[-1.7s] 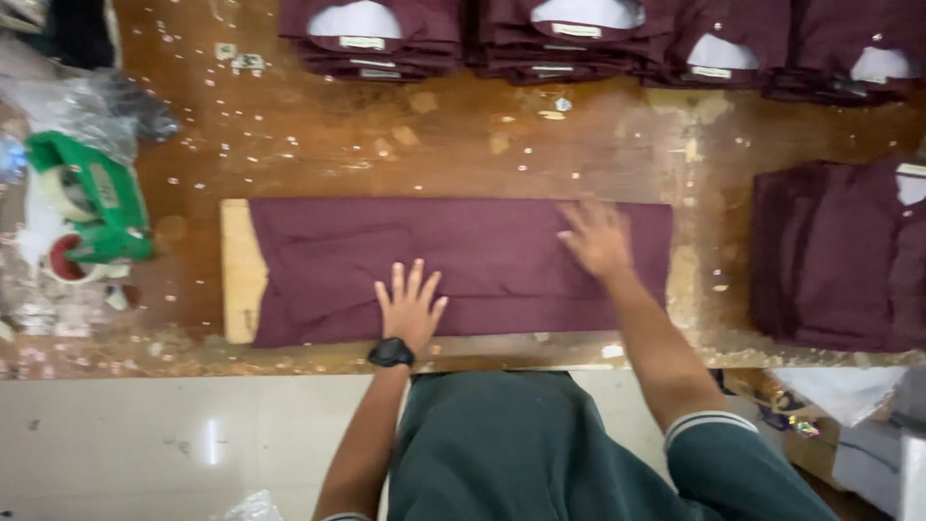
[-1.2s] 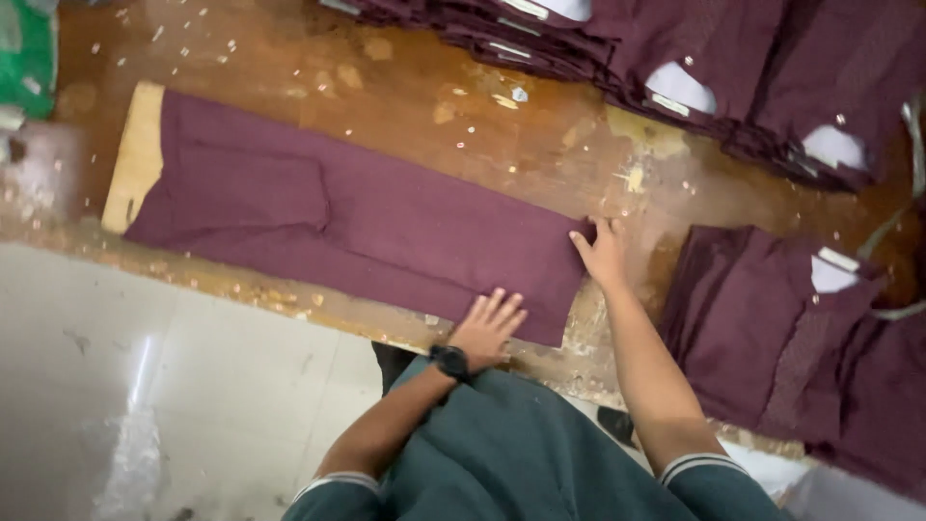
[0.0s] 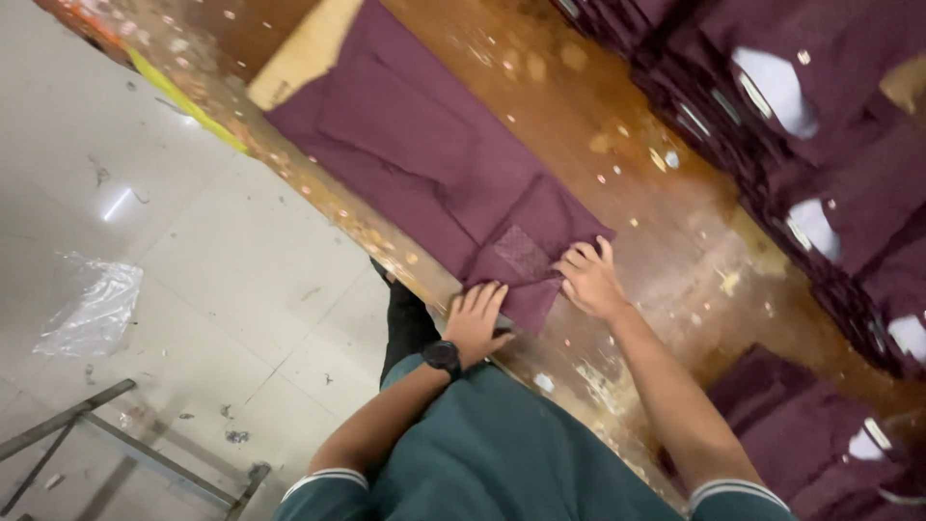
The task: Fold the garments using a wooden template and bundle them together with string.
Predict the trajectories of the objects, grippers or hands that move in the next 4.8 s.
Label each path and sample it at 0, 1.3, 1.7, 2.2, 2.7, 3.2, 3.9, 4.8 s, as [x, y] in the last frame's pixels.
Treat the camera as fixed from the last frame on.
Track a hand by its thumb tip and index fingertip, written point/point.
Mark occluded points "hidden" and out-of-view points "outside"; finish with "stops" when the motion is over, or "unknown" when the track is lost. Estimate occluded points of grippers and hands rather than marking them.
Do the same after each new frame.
maroon shirt: [434, 174] [361, 34] [438, 142] [438, 145] [436, 145] [441, 141] [452, 98] [452, 171]
wooden folding board: [307, 51] [374, 25] [455, 243] [460, 236] [460, 241] [487, 278] [589, 300] [589, 300]
left hand: [510, 332]/[504, 285] [266, 104]/[257, 95] [369, 239]/[377, 214] [383, 212]/[374, 207] [365, 194]/[360, 191] [371, 173]/[370, 176] [381, 100]/[373, 96] [386, 142]/[374, 143]
right hand: [563, 278]/[555, 265] [446, 18]/outside [534, 186]/[522, 172] [517, 179]/[529, 166] [524, 241]/[526, 239] [511, 315]/[499, 320] [494, 161]/[511, 171] [457, 239]/[474, 236]

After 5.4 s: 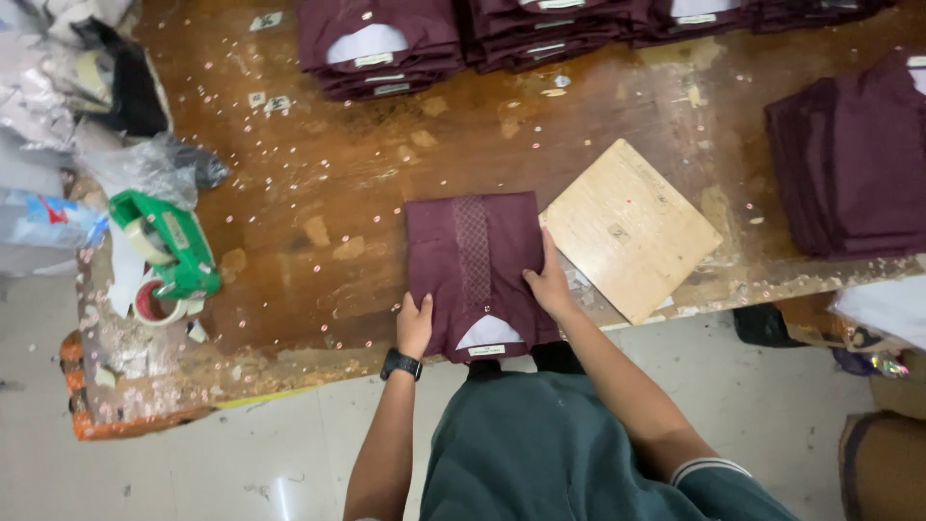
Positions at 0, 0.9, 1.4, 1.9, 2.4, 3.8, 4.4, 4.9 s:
maroon shirt: [477, 272] [671, 212] [806, 18] outside outside stops
stack of folded maroon shirts: [857, 156] [857, 156] [857, 156] [857, 156] [857, 156] [713, 188] [731, 175] [804, 150]
left hand: [428, 293]/[420, 291] [701, 211]/[685, 203] outside outside [857, 78]/[812, 87] [706, 175]/[667, 182] [727, 161]/[674, 171] [776, 114]/[763, 106]
right hand: [527, 266]/[545, 222] [791, 179]/[776, 165] outside outside outside [802, 134]/[790, 145] [921, 94]/[891, 116] outside

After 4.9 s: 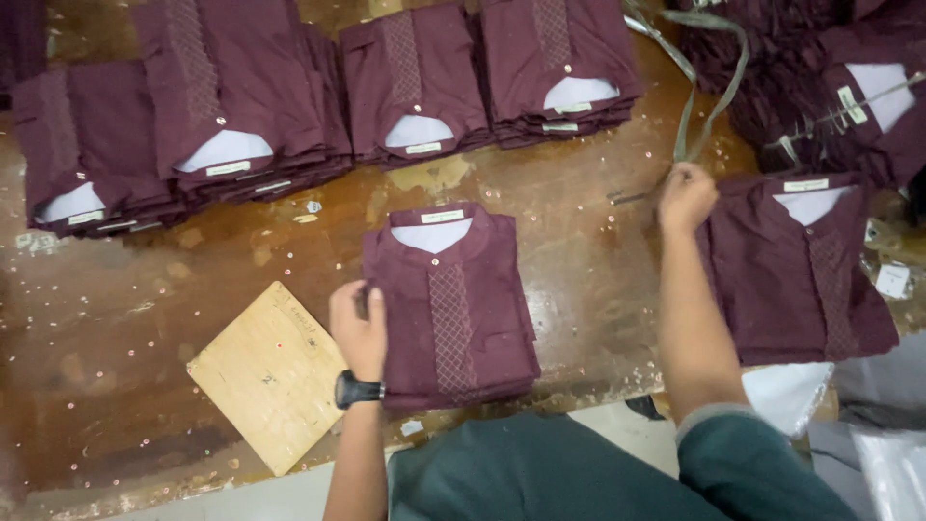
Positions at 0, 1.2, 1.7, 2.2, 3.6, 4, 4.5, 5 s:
grey-green string: [684, 123] [534, 264] [504, 277] [504, 312] [506, 331] [511, 297] [458, 350] [366, 277]
grey-green string: [731, 87] [587, 209] [566, 229] [560, 247] [575, 250] [576, 255] [576, 263] [621, 288]
left hand: [376, 291]/[366, 283] [455, 381]/[460, 367] [473, 355]/[479, 334] [463, 398]/[472, 389] [454, 423]/[456, 413] [476, 381]/[480, 350] [389, 323]/[403, 318] [95, 264]/[71, 247]
right hand: [673, 179]/[672, 174] [498, 321]/[494, 313] [502, 361]/[499, 355] [513, 336]/[503, 345] [508, 320]/[508, 319] [484, 358]/[483, 351] [552, 349]/[554, 353] [793, 300]/[807, 289]

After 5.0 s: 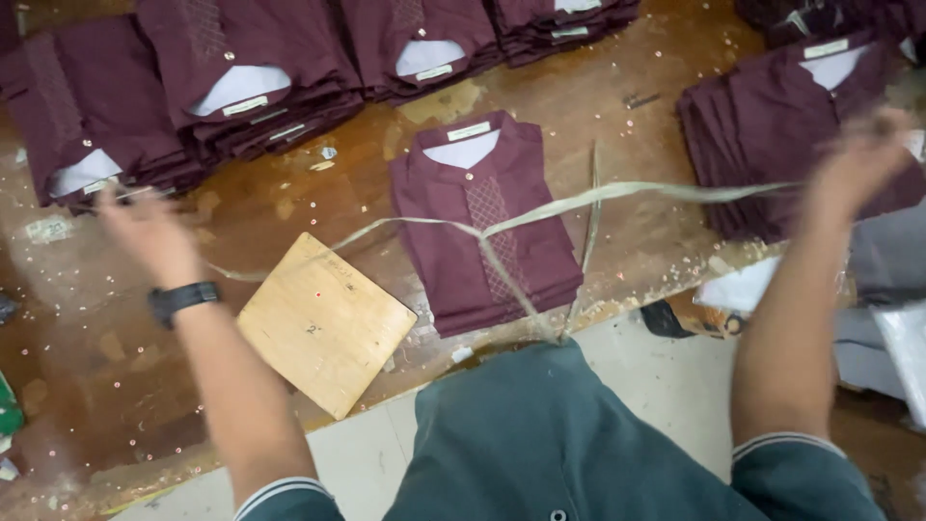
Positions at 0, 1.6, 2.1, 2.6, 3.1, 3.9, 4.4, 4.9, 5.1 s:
grey-green string: [391, 221] [332, 443] [285, 405] [197, 333] [401, 261] [376, 344] [387, 381] [447, 348] [449, 338]
grey-green string: [651, 188] hidden hidden [706, 45] [785, 177] stops
left hand: [140, 201]/[112, 186] [71, 455]/[81, 451] unknown

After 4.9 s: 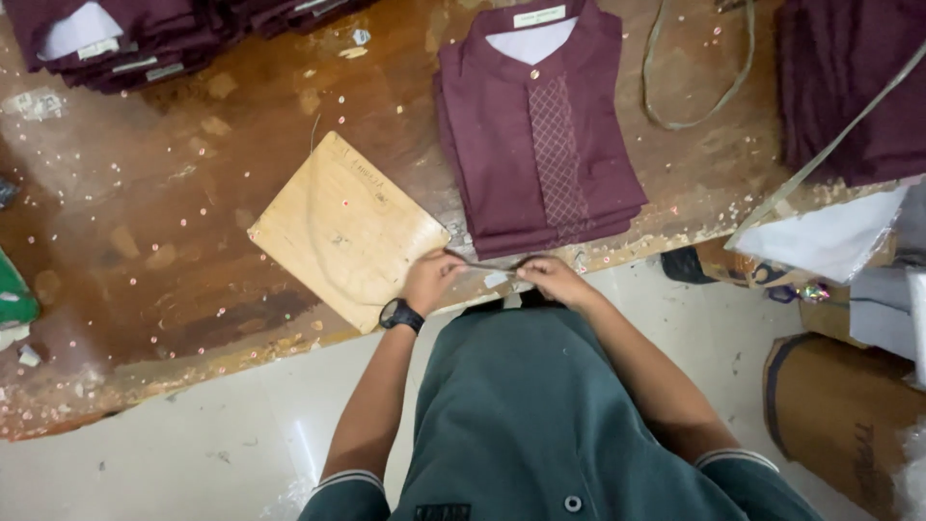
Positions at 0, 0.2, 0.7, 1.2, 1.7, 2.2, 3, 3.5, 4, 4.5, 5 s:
grey-green string: [489, 268] [489, 258] [397, 237] [453, 177] [432, 151] [439, 138] [615, 27] [590, 74] outside [595, 54] [551, 119]
left hand: [465, 269]/[465, 263] [454, 245]/[449, 247] [461, 218]/[459, 218] [443, 186]/[440, 185] [416, 158]/[410, 160] [325, 172]/[313, 176] outside/[587, 2] outside outside [606, 48]/outside [400, 145]/[392, 154]
right hand: [518, 273]/[518, 277] [536, 268]/[537, 274] [635, 224]/[637, 225] [644, 218]/[642, 220] [634, 125]/[636, 122] [779, 64]/[769, 58] outside [639, 33]/[616, 51] outside [588, 76]/outside [737, 104]/[730, 111]

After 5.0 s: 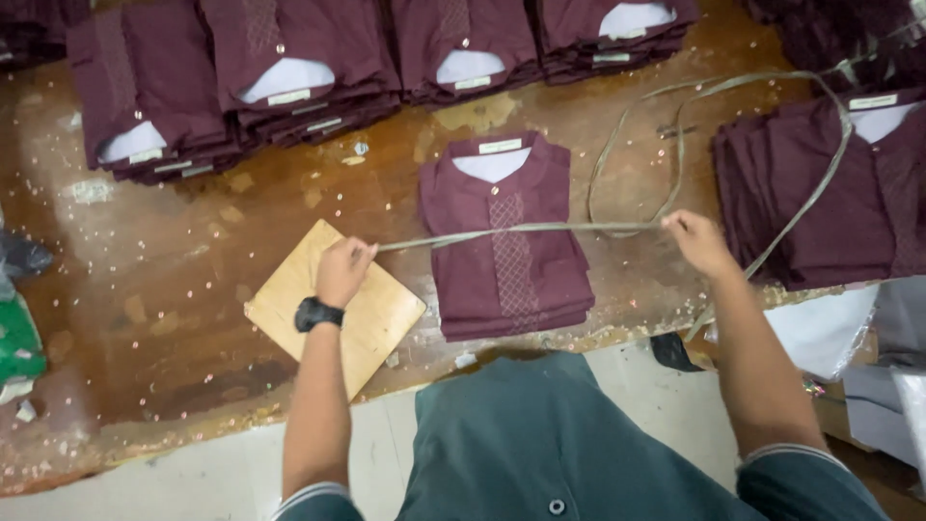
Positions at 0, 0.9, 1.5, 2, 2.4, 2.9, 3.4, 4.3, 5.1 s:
stack of folded maroon shirts: [505, 237] [505, 237] [505, 237] [502, 260] [511, 276] [510, 252] [504, 262] stops
grey-green string: [506, 229] [510, 238] [499, 236] [510, 255] [515, 276] [511, 244] [508, 255] [492, 264] [492, 267]
left hand: [375, 247]/[368, 253] [426, 255]/[410, 261] [523, 316]/[534, 326] [459, 339]/[490, 347] [468, 314]/[463, 316] [496, 351]/[506, 326] [479, 366]/[487, 341] [405, 358]/[404, 345] [469, 286]/[455, 303]
right hand: [668, 222]/[664, 227] [620, 219]/[632, 234] [479, 124]/[493, 115] [495, 168]/[501, 165] [514, 173]/[520, 178] [539, 146]/[531, 149] [555, 152]/[548, 152] [595, 159]/[588, 150] [430, 333]/[431, 309]

